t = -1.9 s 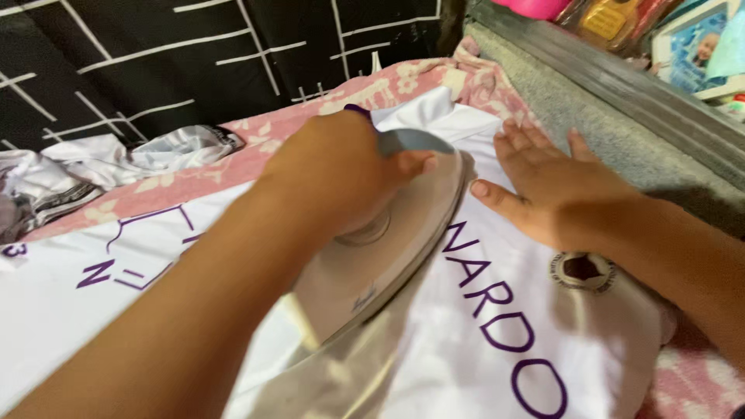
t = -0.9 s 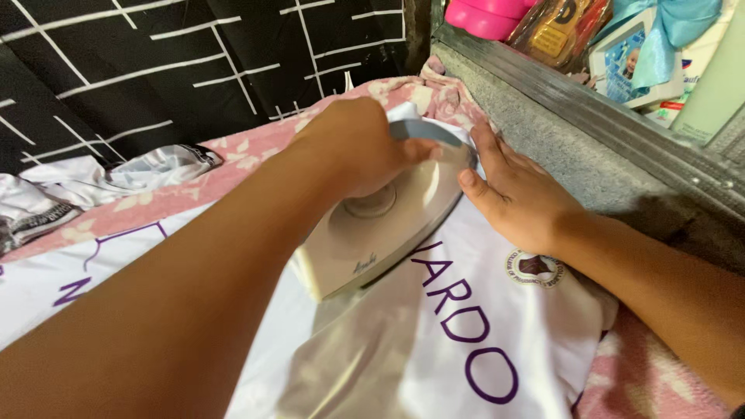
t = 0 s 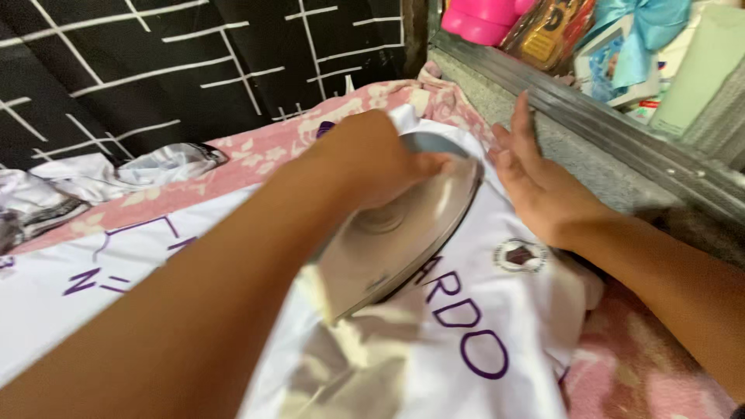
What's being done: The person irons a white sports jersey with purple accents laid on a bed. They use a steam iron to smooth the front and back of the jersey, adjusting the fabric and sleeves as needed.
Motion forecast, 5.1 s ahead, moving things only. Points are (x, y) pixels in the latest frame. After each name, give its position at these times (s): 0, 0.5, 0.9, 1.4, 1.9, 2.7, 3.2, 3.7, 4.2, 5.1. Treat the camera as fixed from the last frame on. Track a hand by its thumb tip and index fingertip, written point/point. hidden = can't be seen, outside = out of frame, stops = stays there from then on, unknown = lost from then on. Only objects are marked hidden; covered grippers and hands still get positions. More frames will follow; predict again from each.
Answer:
white and blue steam iron: (387, 221) (376, 233) (252, 311) outside outside outside outside outside outside outside
left hand: (445, 168)/(385, 164) (442, 193)/(378, 191) (310, 234)/(262, 275) (64, 331)/(59, 360) outside outside outside outside outside outside
right hand: (505, 150)/(530, 98) (477, 255)/(502, 129) (430, 290)/(446, 148) (378, 337)/(382, 230) (301, 405)/(304, 276) (235, 398)/(240, 291) (236, 374)/(245, 288) (187, 330)/(188, 254) (226, 283)/(221, 226) (229, 276)/(229, 217)

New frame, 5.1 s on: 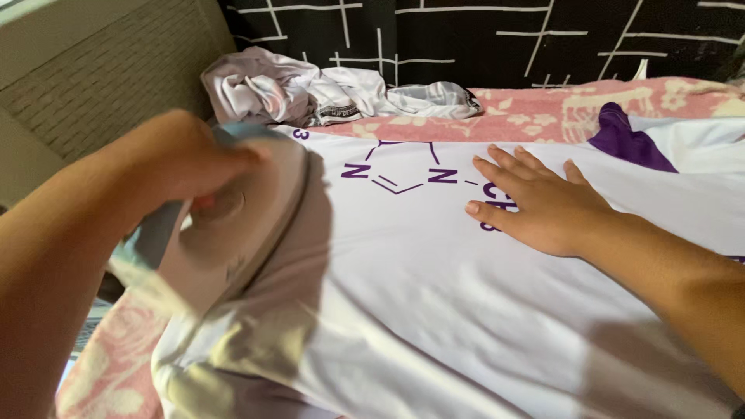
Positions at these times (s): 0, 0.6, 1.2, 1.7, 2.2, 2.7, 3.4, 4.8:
white and blue steam iron: (216, 219) (277, 193) (289, 207) (279, 265) (322, 200) (329, 196) (268, 273) (223, 201)
left hand: (264, 163)/(207, 197) (315, 140)/(265, 152) (322, 156)/(270, 155) (341, 206)/(253, 229) (361, 151)/(310, 157) (365, 141)/(312, 149) (316, 216)/(245, 232) (251, 152)/(196, 156)

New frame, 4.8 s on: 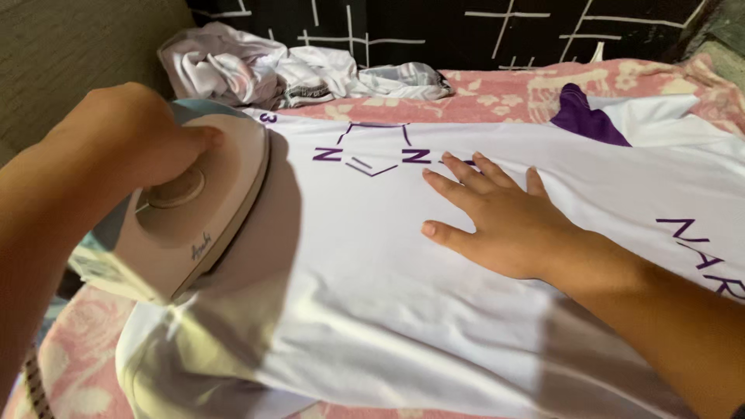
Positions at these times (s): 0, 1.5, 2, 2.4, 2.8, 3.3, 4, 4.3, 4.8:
white and blue steam iron: (180, 198) (290, 185) (253, 223) (371, 250) (250, 249) (289, 255) (404, 247) (384, 241) (474, 241)
left hand: (207, 145)/(147, 151) (337, 153)/(282, 145) (307, 174)/(276, 178) (442, 214)/(384, 222) (304, 201)/(260, 220) (342, 210)/(296, 226) (485, 201)/(420, 225) (465, 177)/(402, 209) (548, 221)/(482, 222)
right hand: (427, 233)/(425, 172) (477, 217)/(486, 160) (553, 239)/(545, 179) (553, 300)/(553, 207) (556, 309)/(554, 217) (561, 311)/(558, 211) (610, 292)/(615, 204) (645, 295)/(666, 206) (673, 279)/(682, 201)

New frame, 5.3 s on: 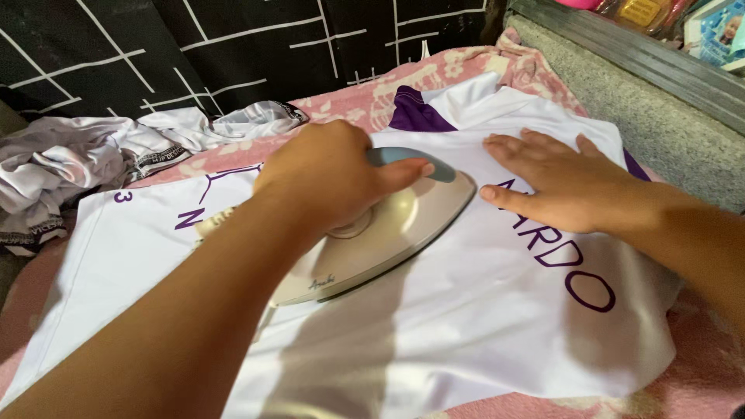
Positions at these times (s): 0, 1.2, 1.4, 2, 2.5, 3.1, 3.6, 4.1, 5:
white and blue steam iron: (355, 223) (223, 240) (316, 211) (189, 235) (252, 209) (116, 245) (23, 290) outside outside
left hand: (421, 172)/(354, 191) (279, 188)/(232, 205) (374, 157)/(319, 185) (237, 172)/(182, 173) (305, 154)/(263, 162) (158, 177)/(101, 185) (36, 189)/outside outside outside
right hand: (488, 196)/(493, 140) (485, 235)/(480, 149) (482, 236)/(477, 148) (479, 234)/(475, 144) (437, 199)/(446, 139) (413, 202)/(424, 140) (288, 245)/(286, 189) (293, 235)/(297, 178) (257, 276)/(246, 218)

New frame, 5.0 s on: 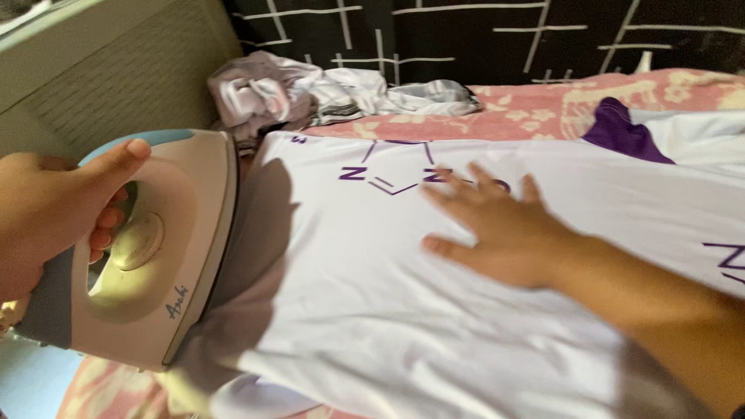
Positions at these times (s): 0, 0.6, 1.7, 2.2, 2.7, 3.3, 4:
white and blue steam iron: (142, 247) (78, 346) (282, 266) (231, 262) (280, 262) (371, 269) (335, 258)
left hand: (145, 151)/(119, 217) (97, 236)/(40, 328) (332, 221)/(299, 231) (283, 212)/(257, 216) (338, 216)/(301, 211) (448, 233)/(391, 240) (399, 213)/(353, 222)
right hand: (429, 246)/(426, 186) (244, 338)/(256, 271) (471, 303)/(486, 222) (504, 322)/(520, 237) (543, 317)/(546, 235) (598, 308)/(608, 225) (499, 290)/(512, 209)

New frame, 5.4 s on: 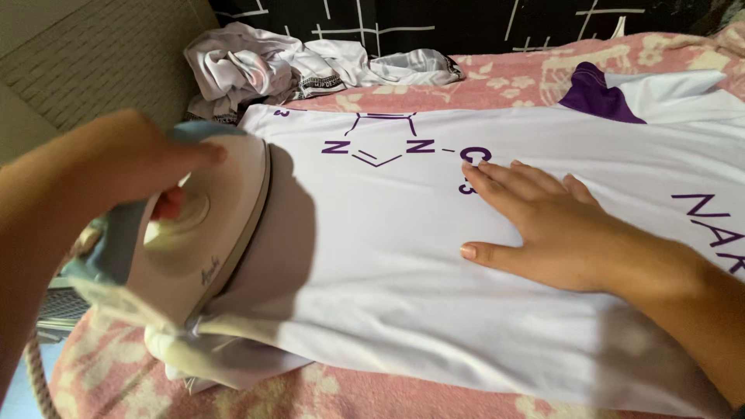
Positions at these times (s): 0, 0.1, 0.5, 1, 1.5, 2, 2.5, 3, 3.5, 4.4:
white and blue steam iron: (180, 221) (183, 224) (194, 184) (209, 168) (219, 198) (258, 192) (295, 189) (309, 182) (343, 158) (294, 210)
left hand: (219, 154)/(173, 197) (214, 161)/(160, 206) (222, 125)/(185, 155) (243, 110)/(203, 139) (251, 138)/(193, 163) (306, 150)/(255, 150) (344, 148)/(296, 133) (355, 147)/(302, 155) (387, 117)/(334, 130) (334, 208)/(301, 183)
right hand: (468, 250)/(470, 171) (463, 226)/(466, 154) (435, 199)/(449, 143) (432, 197)/(444, 139) (435, 200)/(445, 143) (475, 176)/(488, 123) (511, 173)/(517, 126) (536, 186)/(544, 136) (558, 200)/(560, 147) (578, 209)/(599, 153)

